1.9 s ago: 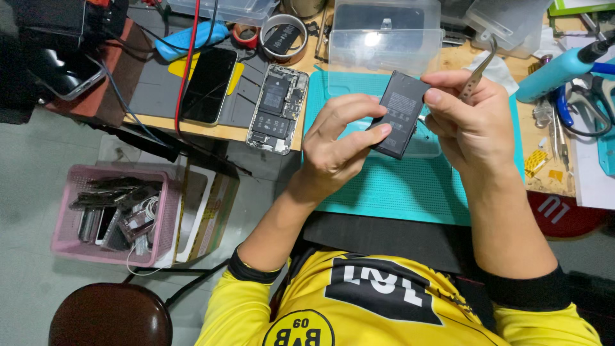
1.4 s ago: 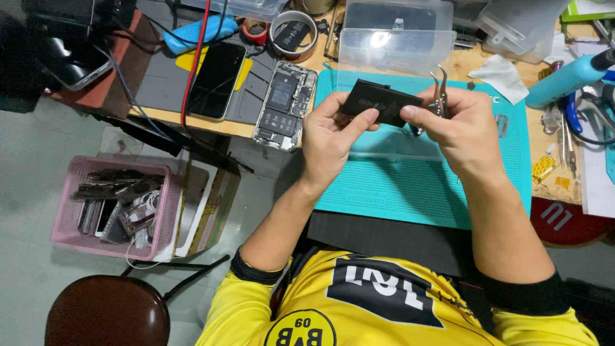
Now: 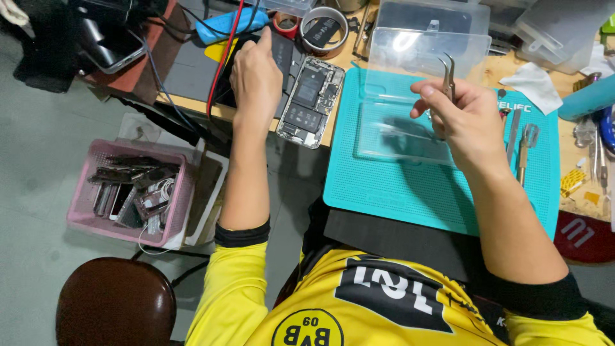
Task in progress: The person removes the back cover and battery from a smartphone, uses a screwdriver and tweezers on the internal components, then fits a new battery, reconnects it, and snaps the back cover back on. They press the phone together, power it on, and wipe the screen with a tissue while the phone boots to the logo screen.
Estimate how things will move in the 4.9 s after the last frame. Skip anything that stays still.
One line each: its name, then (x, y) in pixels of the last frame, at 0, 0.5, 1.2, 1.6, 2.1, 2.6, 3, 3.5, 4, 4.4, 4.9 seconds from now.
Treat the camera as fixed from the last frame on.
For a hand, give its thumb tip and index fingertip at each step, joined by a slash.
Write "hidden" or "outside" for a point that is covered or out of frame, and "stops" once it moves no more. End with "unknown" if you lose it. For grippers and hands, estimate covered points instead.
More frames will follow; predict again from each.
black phone battery: (281, 56) (285, 68) stops
opened phone chassis with L-shaped battery: (310, 102) (310, 102) (309, 83) (415, 126) (450, 109) (416, 86) (394, 90) (409, 121) (410, 131) stops
curved metal tweezers: (449, 81) (464, 88) (495, 96) (499, 88) (531, 102) (490, 114) (450, 116) (537, 100) (493, 107) (454, 112) (468, 94)
small black flex cable part: hidden (439, 130) (439, 130) (439, 130) (439, 130) (439, 130) (432, 121) (497, 103) (459, 111) (433, 121) (434, 121)
left hand: (273, 39)/(266, 6) (317, 105)/(295, 77) (315, 84)/(290, 56) (412, 134)/(427, 95) (407, 143)/(418, 66) (383, 123)/(393, 50) (370, 121)/(376, 48) (390, 148)/(418, 86) (388, 157)/(423, 102) (388, 155)/(415, 105) (403, 130)/(406, 90)
right hand: (425, 87)/(414, 88) (439, 96)/(428, 99) (466, 102)/(453, 102) (496, 96)/(470, 108) (509, 107)/(498, 121) (458, 117)/(465, 108) (435, 126)/(444, 125) (503, 103)/(504, 101) (465, 112)/(464, 112) (440, 121)/(449, 121) (449, 95)/(466, 99)

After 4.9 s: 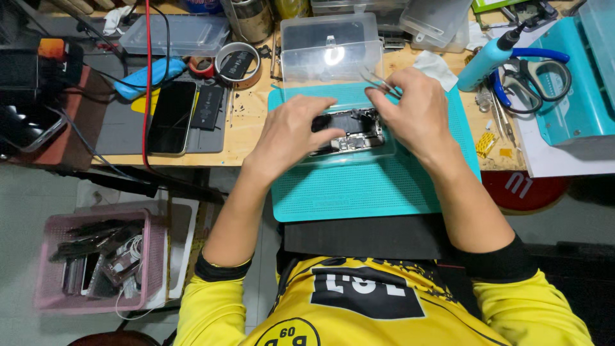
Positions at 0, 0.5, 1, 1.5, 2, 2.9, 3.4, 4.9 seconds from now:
curved metal tweezers: (384, 86) (409, 76) (400, 88) (379, 90) (380, 89) (374, 113) (376, 115) (378, 131)
left hand: (339, 132)/(330, 97) (310, 67)/(277, 20) (308, 63)/(285, 22) (310, 64)/(293, 32) (326, 100)/(331, 95) (324, 75)/(308, 72) (307, 51)/(286, 17) (341, 171)/(325, 155)
right hand: (369, 92)/(386, 92) (401, 80)/(402, 78) (393, 90)/(386, 82) (380, 99)/(381, 94) (371, 104)/(375, 95) (369, 130)/(370, 124) (373, 124)/(373, 115) (375, 145)/(369, 134)

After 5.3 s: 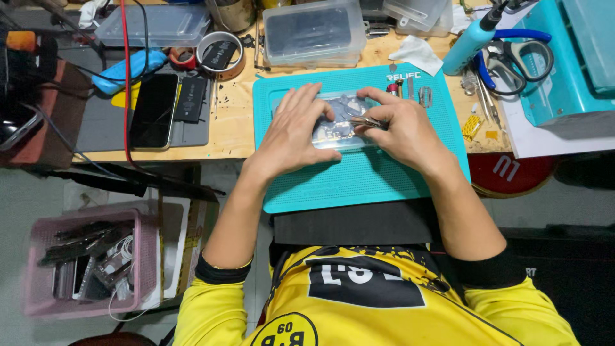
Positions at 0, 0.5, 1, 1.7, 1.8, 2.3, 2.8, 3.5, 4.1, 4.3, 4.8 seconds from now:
opened phone chassis with L-shaped battery: (338, 122) (380, 113) outside hidden hidden hidden hidden hidden hidden hidden hidden
curved metal tweezers: (367, 121) (466, 89) outside (431, 109) (376, 107) (370, 94) (358, 107) stops
clear plastic box with hinged lid: (336, 121) (379, 111) outside hidden hidden hidden hidden hidden hidden hidden hidden
light-edged phone body with charging coil: (154, 111) (154, 111) (154, 111) (154, 111) (154, 111) (161, 109) (208, 99) (346, 112) (320, 108) (319, 109) (325, 101)
black phone screen panel: (154, 111) (154, 111) (154, 111) (154, 111) (154, 111) (160, 108) (206, 99) (346, 112) (316, 107) (315, 108) (325, 100)
left hand: (334, 156)/(325, 118) (362, 149)/(373, 95) (437, 121)/(446, 64) (228, 110)/(209, 98) (206, 114)/(179, 100) (190, 119)/(142, 106) (235, 131)/(173, 94) (313, 94)/(349, 83) (325, 99)/(329, 90) (320, 100)/(324, 89) (306, 100)/(314, 83)
right hand: (363, 134)/(357, 127) (411, 108)/(413, 76) outside (438, 106)/(444, 82) (394, 116)/(387, 94) (389, 102)/(391, 86) (326, 136)/(316, 113) (364, 101)/(357, 73) (331, 126)/(328, 81) (333, 127)/(325, 90) (352, 102)/(337, 80)

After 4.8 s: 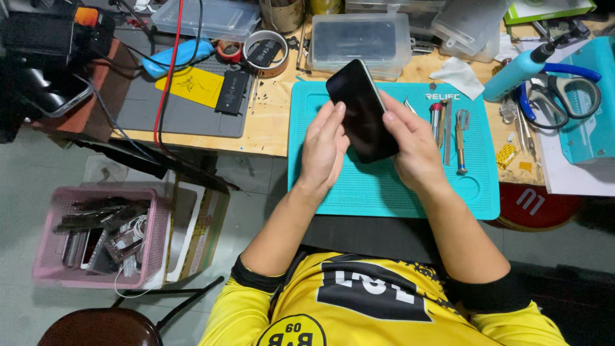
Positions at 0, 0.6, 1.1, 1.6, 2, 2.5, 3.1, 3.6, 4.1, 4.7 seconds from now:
light-edged phone body with charging coil: (362, 111) (369, 125) (357, 125) (360, 134) (353, 134) (353, 131) (332, 114) (337, 116) (328, 116) (284, 117)
black phone screen panel: (362, 111) (372, 122) (361, 123) (366, 132) (370, 133) (381, 128) (405, 104) (396, 99) (400, 101) (378, 56)
small metal shield plate: hidden hidden hidden hidden hidden hidden (338, 139) (342, 141) (334, 142) (291, 140)
left hand: (339, 107)/(350, 92) (362, 132)/(367, 108) (363, 145)/(355, 95) (366, 159)/(359, 105) (356, 153)/(355, 111) (349, 145)/(353, 111) (300, 101)/(340, 90) (305, 106)/(341, 99) (313, 112)/(321, 96) (270, 121)/(278, 98)
right hand: (385, 115)/(373, 92) (389, 114)/(377, 103) (377, 160)/(375, 118) (368, 173)/(369, 110) (371, 167)/(366, 117) (383, 157)/(376, 120) (425, 122)/(387, 104) (431, 108)/(387, 99) (431, 105)/(398, 94) (388, 75)/(378, 64)

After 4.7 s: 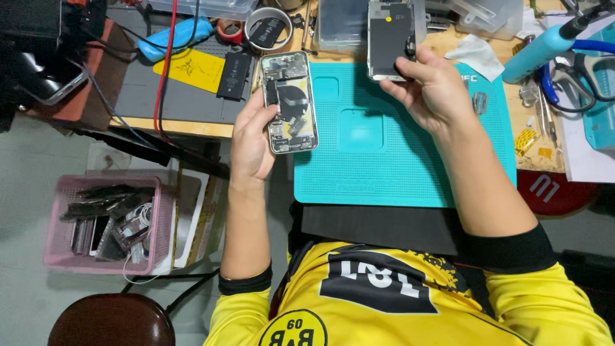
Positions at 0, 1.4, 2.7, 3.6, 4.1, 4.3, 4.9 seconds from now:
light-edged phone body with charging coil: (289, 102) (386, 135) stops
black phone screen panel: (391, 34) (381, 47) stops
brass-handled screwdriver: hidden (451, 103) (461, 106) (447, 106) (426, 115) (426, 117) (440, 107)
small metal shield plate: (296, 126) hidden (355, 145) hidden hidden hidden (396, 119)
left hand: (274, 107)/(282, 82) (370, 163)/(384, 102) (363, 160)/(367, 108) (354, 154)/(346, 141) (352, 151)/(350, 152) (353, 154)/(352, 152) (382, 121)/(388, 111)
right hand: (399, 56)/(389, 43) (447, 119)/(460, 122) (440, 114)/(443, 104) (442, 110)/(434, 116) (416, 122)/(410, 122) (418, 123)/(411, 124) (417, 119)/(419, 117)

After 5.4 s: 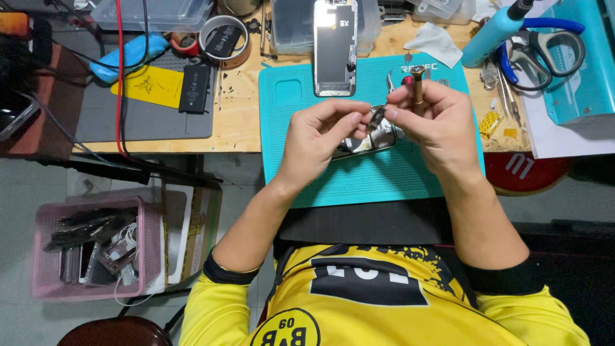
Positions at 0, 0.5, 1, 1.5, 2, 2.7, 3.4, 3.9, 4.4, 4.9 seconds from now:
brass-handled screwdriver: (418, 91) (413, 93) (410, 90) (396, 103) (389, 108) (390, 108) (391, 103) (420, 89) (409, 93) (398, 105)
small metal shield plate: (376, 117) (378, 116) (383, 107) (376, 122) stops
left hand: (358, 117)/(368, 108) (360, 124)/(367, 116) (375, 150)/(367, 90) (366, 160)/(370, 101) (363, 162)/(370, 117) (365, 163)/(369, 124) (334, 146)/(335, 140) (342, 133)/(335, 131) (363, 107)/(362, 101) (345, 136)/(347, 126)
right hand: (390, 113)/(394, 99) (389, 107)/(388, 97) (394, 101)/(408, 101) (384, 117)/(381, 109) (380, 119)/(376, 110) (385, 114)/(382, 104) (397, 82)/(377, 110) (421, 70)/(406, 99) (389, 104)/(403, 106) (393, 113)/(397, 107)

